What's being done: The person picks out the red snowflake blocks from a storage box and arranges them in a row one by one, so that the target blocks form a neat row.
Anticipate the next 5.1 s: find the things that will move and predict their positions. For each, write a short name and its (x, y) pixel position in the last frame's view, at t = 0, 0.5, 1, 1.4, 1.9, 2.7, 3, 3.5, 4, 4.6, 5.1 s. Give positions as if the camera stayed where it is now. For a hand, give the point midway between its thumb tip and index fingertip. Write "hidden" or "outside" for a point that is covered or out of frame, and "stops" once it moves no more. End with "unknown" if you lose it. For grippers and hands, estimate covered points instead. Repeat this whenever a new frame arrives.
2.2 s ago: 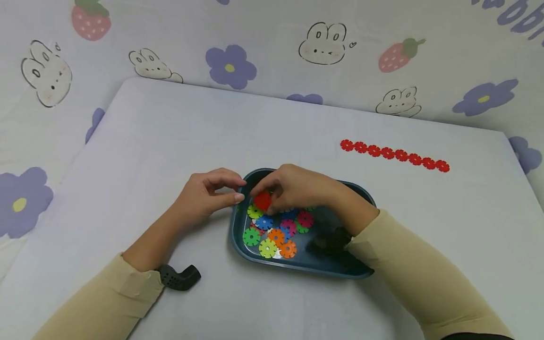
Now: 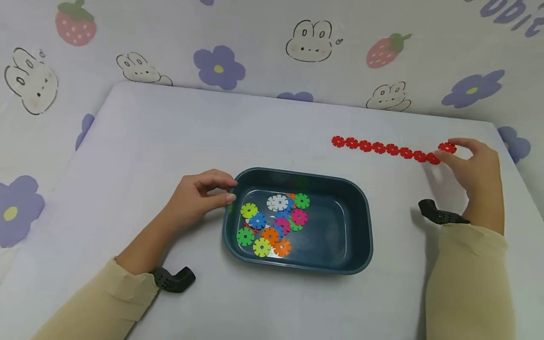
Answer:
red snowflake block: (447, 148) (447, 153) (447, 158) (447, 161) stops
red snowflake block: hidden (250, 227) (250, 227) (250, 227) (250, 227) (250, 227) (250, 227) (250, 227) (253, 223) (265, 224) (254, 185)

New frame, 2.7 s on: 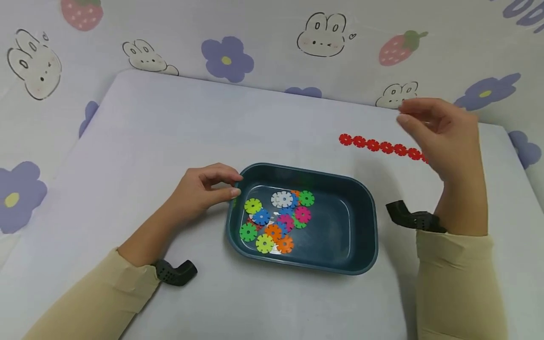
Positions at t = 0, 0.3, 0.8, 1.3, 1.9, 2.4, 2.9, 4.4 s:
red snowflake block: (253, 223) (253, 223) (253, 223) (257, 219) (270, 220) (260, 181) (259, 171) (333, 138)
right hand: (392, 118) (295, 179) (260, 216) (260, 221) (274, 221) (259, 186) (261, 173) (330, 142)

